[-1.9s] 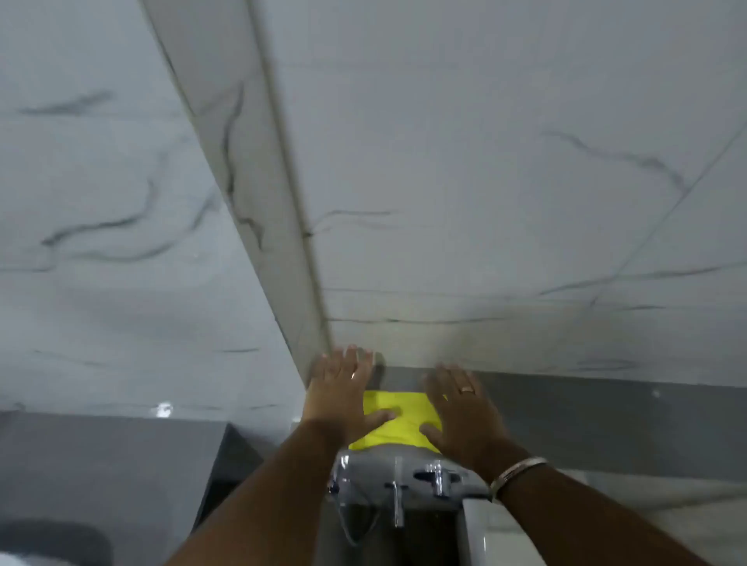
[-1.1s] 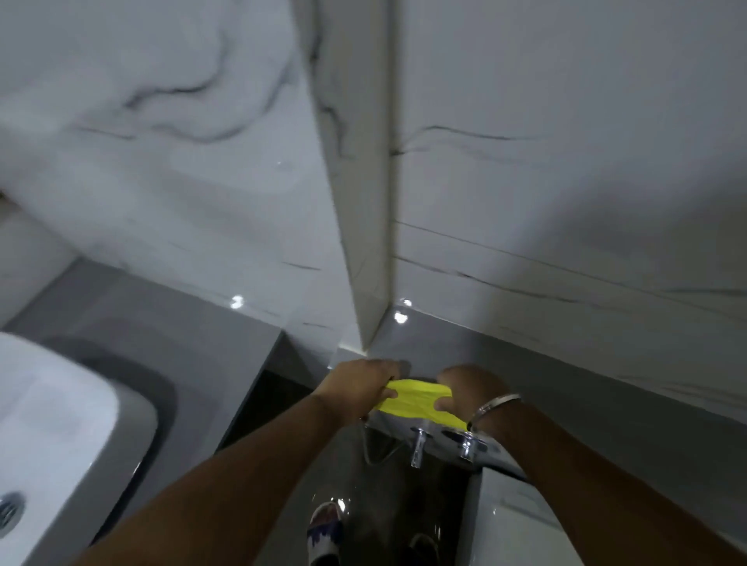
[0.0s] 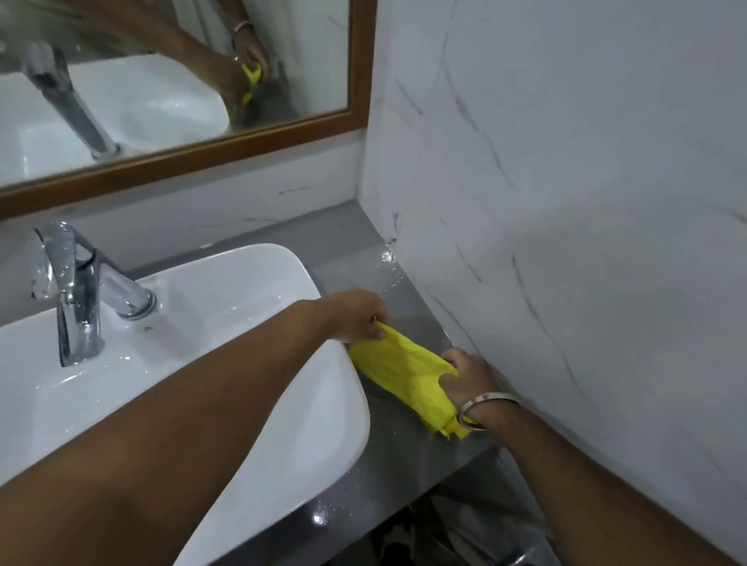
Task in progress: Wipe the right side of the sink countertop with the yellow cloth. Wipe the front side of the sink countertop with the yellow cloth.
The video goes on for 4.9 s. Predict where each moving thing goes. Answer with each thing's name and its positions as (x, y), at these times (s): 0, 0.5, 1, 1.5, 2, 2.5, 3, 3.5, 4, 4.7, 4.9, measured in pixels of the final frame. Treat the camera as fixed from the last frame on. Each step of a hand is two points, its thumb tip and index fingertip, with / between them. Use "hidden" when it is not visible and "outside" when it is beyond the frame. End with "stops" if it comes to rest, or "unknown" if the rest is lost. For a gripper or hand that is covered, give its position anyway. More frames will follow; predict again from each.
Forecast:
yellow cloth: (411, 376) (406, 346) (368, 269) (373, 288) (385, 321) (380, 317) (374, 276) (431, 369) (419, 426) (398, 492) (406, 481)
left hand: (382, 331)/(382, 327) (347, 307)/(328, 250) (342, 299)/(324, 242) (344, 301)/(329, 244) (349, 303)/(340, 247) (355, 341)/(369, 291) (355, 345)/(365, 276) (354, 346)/(360, 276) (355, 344)/(365, 280) outside/(27, 518) outside/(39, 521)
right hand: (446, 377)/(438, 363) (388, 377)/(387, 344) (343, 281)/(336, 266) (344, 294)/(338, 273) (362, 353)/(353, 318) (353, 314)/(355, 294) (350, 277)/(349, 251) (410, 374)/(407, 338) (389, 436)/(389, 400) (381, 489)/(370, 446) (380, 484)/(390, 445)

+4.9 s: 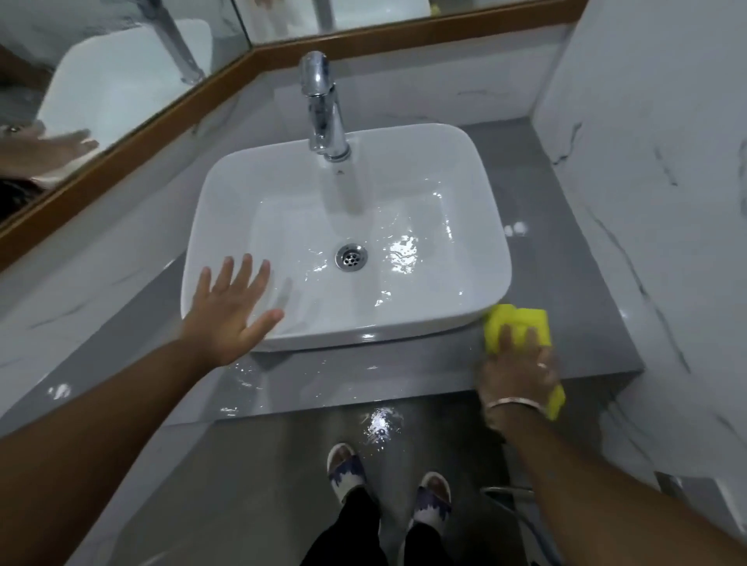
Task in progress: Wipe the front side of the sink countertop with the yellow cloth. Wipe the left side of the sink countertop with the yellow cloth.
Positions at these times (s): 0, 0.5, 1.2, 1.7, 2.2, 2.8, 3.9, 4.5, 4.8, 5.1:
yellow cloth: (522, 356) (513, 354) (454, 359) (273, 396) (294, 389) (238, 384) (197, 301) (210, 330) (178, 361) (74, 409)
left hand: (278, 308)/(266, 264) (277, 308)/(259, 261) (275, 311)/(261, 264) (270, 310)/(258, 262) (295, 406)/(309, 375) (238, 417)/(251, 393) (208, 293)/(203, 276) (200, 326)/(197, 307) (186, 349)/(174, 328) (92, 384)/(79, 386)
right hand: (489, 360)/(506, 335) (479, 362)/(489, 324) (444, 377)/(467, 336) (323, 354)/(338, 324) (330, 298)/(345, 263) (279, 310)/(290, 285) (215, 312)/(230, 282) (215, 313)/(233, 288) stops

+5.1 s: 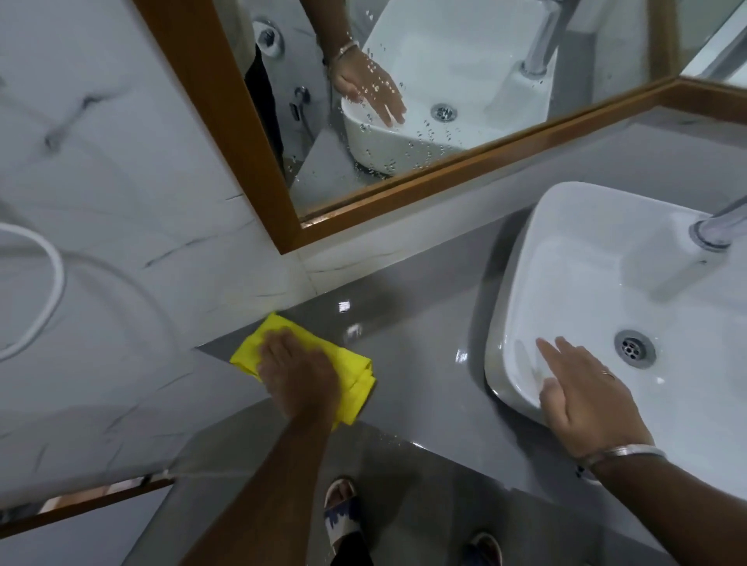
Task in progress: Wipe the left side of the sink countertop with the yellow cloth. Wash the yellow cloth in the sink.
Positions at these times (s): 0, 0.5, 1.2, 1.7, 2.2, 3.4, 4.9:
yellow cloth: (306, 368) (348, 372) (406, 407) (478, 426) (481, 423) outside (742, 416)
left hand: (330, 351)/(305, 339) (354, 349)/(334, 334) (406, 390)/(408, 356) (487, 404)/(461, 378) (431, 434)/(442, 389) (721, 377)/(711, 377) (711, 397)/(703, 362)
right hand: (549, 379)/(542, 345) (553, 382)/(544, 340) (554, 381)/(546, 339) (564, 382)/(554, 335) (472, 493)/(521, 428) outside outside

